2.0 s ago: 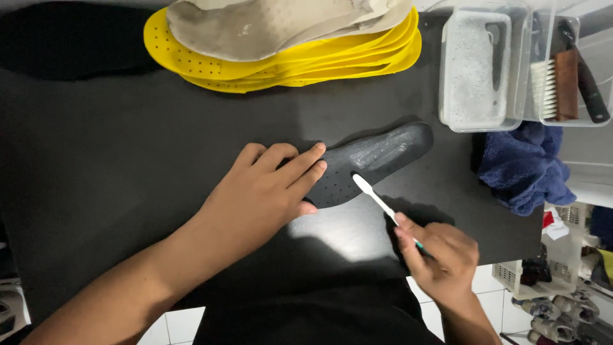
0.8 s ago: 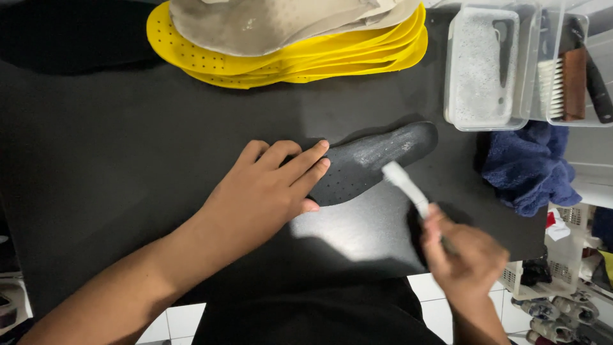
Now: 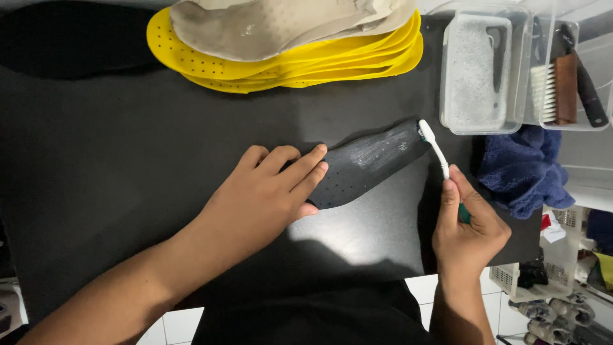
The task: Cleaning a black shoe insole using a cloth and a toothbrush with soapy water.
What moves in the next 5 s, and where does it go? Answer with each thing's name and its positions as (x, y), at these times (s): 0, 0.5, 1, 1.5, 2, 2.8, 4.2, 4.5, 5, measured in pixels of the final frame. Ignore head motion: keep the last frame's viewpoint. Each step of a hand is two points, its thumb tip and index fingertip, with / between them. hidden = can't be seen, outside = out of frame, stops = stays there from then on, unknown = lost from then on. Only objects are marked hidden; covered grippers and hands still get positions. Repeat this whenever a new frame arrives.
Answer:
white and green toothbrush: (446, 173) (440, 171) (428, 199) (417, 208) (425, 199) (391, 191) (416, 187) (446, 180) (435, 200)
right hand: (450, 181)/(456, 169) (444, 181)/(452, 167) (435, 209)/(442, 196) (425, 218)/(429, 206) (426, 212)/(430, 201) (404, 200)/(400, 189) (426, 195)/(428, 180) (447, 192)/(453, 181) (435, 216)/(440, 204)

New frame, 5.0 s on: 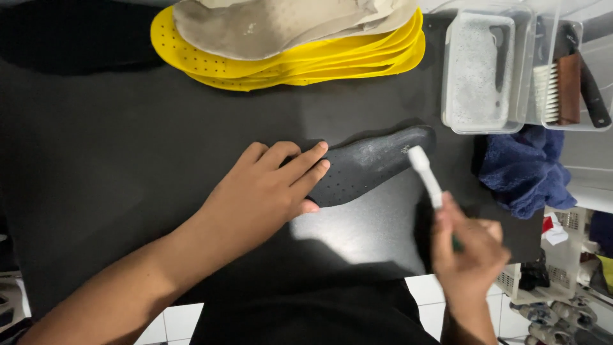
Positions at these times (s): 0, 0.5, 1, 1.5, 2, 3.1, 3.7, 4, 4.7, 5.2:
white and green toothbrush: (437, 199) (447, 169) (426, 178) (416, 184) (430, 193) (453, 193) (451, 174) (401, 183) (448, 190) (400, 218)
right hand: (437, 215)/(442, 204) (449, 184)/(457, 170) (432, 192)/(437, 177) (418, 200)/(422, 185) (431, 212)/(433, 198) (457, 206)/(462, 194) (453, 189)/(460, 177) (406, 199)/(409, 182) (450, 205)/(456, 194) (409, 230)/(412, 217)

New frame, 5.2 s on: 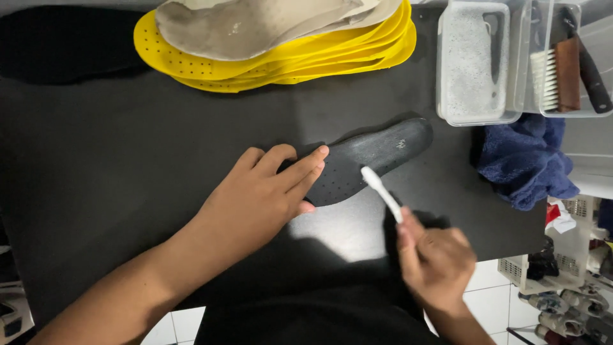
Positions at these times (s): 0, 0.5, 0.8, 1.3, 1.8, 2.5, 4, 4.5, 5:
white and green toothbrush: (397, 214) (406, 208) (416, 199) (424, 187) (419, 201) (406, 214) (430, 167) (400, 176) (441, 185)
right hand: (407, 226)/(409, 212) (416, 222)/(419, 207) (422, 214)/(428, 198) (427, 204)/(432, 190) (427, 218)/(429, 204) (419, 227)/(417, 214) (432, 183)/(436, 175) (407, 193)/(411, 183) (450, 200)/(451, 195)

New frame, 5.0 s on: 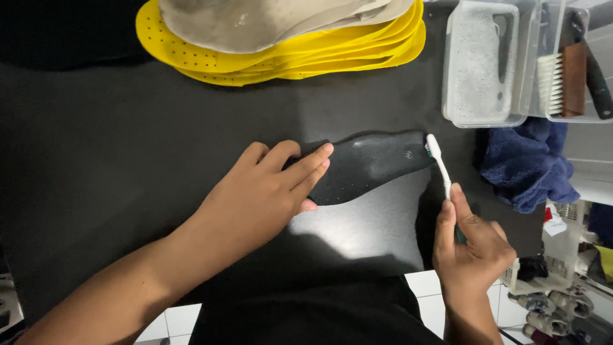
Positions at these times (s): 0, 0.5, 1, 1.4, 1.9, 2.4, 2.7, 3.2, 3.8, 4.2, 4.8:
black perforated insole: (355, 167) (355, 167) (356, 167) (354, 168) (345, 186) (346, 194) (342, 201) (351, 193) stops
white and green toothbrush: (447, 186) (446, 181) (464, 190) (589, 120) (567, 87) stops
blue cloth: (528, 164) (528, 164) (528, 164) (528, 164) (528, 164) (490, 195) (376, 195) (417, 187) (463, 184) (438, 192) (445, 175)
left hand: (312, 205)/(322, 160) (314, 204)/(323, 162) (313, 206)/(324, 163) (311, 207)/(323, 164) (301, 207)/(323, 184) (313, 221)/(316, 198) (319, 223)/(322, 191) (316, 222)/(321, 196) stops
right hand: (453, 201)/(453, 196) (448, 199)/(455, 187) (470, 205)/(478, 192) (592, 129)/(603, 136) (596, 175)/(597, 187) (480, 221)/(509, 194) (337, 227)/(336, 185) (400, 214)/(388, 174) (440, 201)/(450, 167) (417, 214)/(432, 192) (425, 191)/(433, 156)

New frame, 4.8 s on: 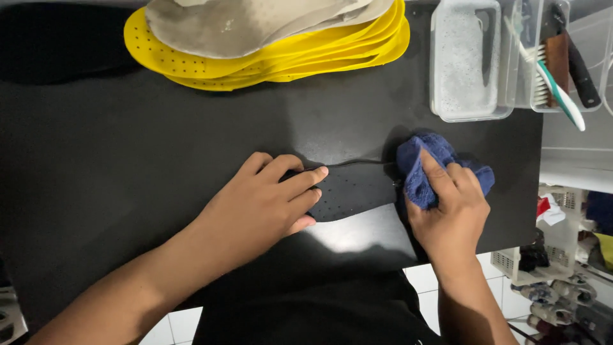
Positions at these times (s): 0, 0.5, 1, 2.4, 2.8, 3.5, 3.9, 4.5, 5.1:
black perforated insole: (341, 191) (343, 170) (327, 170) (322, 183) (326, 175) stops
white and green toothbrush: (548, 77) (548, 77) (548, 77) (548, 77) (546, 74) (559, 115) (577, 117) (552, 125) (486, 130)
blue cloth: (437, 169) (467, 162) (466, 162) (512, 153) stops
left hand: (310, 222)/(311, 196) (320, 239)/(304, 216) (331, 246)/(337, 194) (319, 221)/(299, 173) (307, 210)/(297, 174) (303, 210)/(298, 174) stops
right hand: (418, 185)/(423, 150) (441, 167)/(455, 143) (442, 169)/(461, 148) (511, 167)/(535, 134) (561, 107)/(575, 98) (585, 161)/(581, 154) (592, 155)/(575, 154) (561, 165)/(544, 160) (491, 161)/(492, 161)

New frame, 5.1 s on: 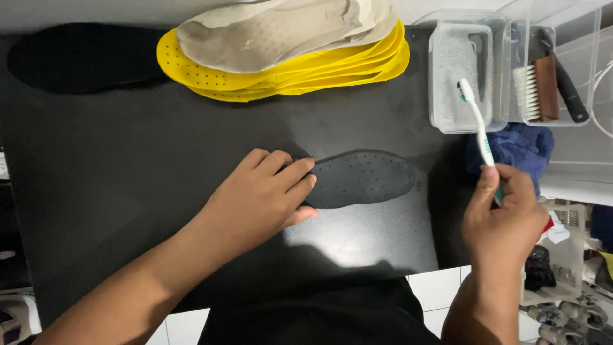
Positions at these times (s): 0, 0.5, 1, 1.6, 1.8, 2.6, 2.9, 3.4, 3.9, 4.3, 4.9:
white and green toothbrush: (484, 142) (469, 151) (495, 149) (416, 188) (404, 184) (387, 205) (394, 209) (398, 217) (394, 188) (412, 189) (418, 199)
left hand: (311, 213)/(307, 180) (317, 211)/(307, 181) (315, 212)/(305, 182) (324, 207)/(308, 180) (325, 207)/(305, 182) (324, 207)/(305, 183) (325, 207)/(305, 183) (325, 207)/(304, 183) (323, 206)/(334, 173) stops
right hand: (489, 171)/(491, 172) (472, 177)/(481, 174) (504, 181)/(496, 179) (428, 209)/(425, 182) (408, 206)/(408, 186) (402, 223)/(400, 223) (409, 228)/(405, 213) (420, 229)/(418, 215) (407, 208)/(410, 189) (420, 208)/(418, 194) (425, 215)/(425, 200)

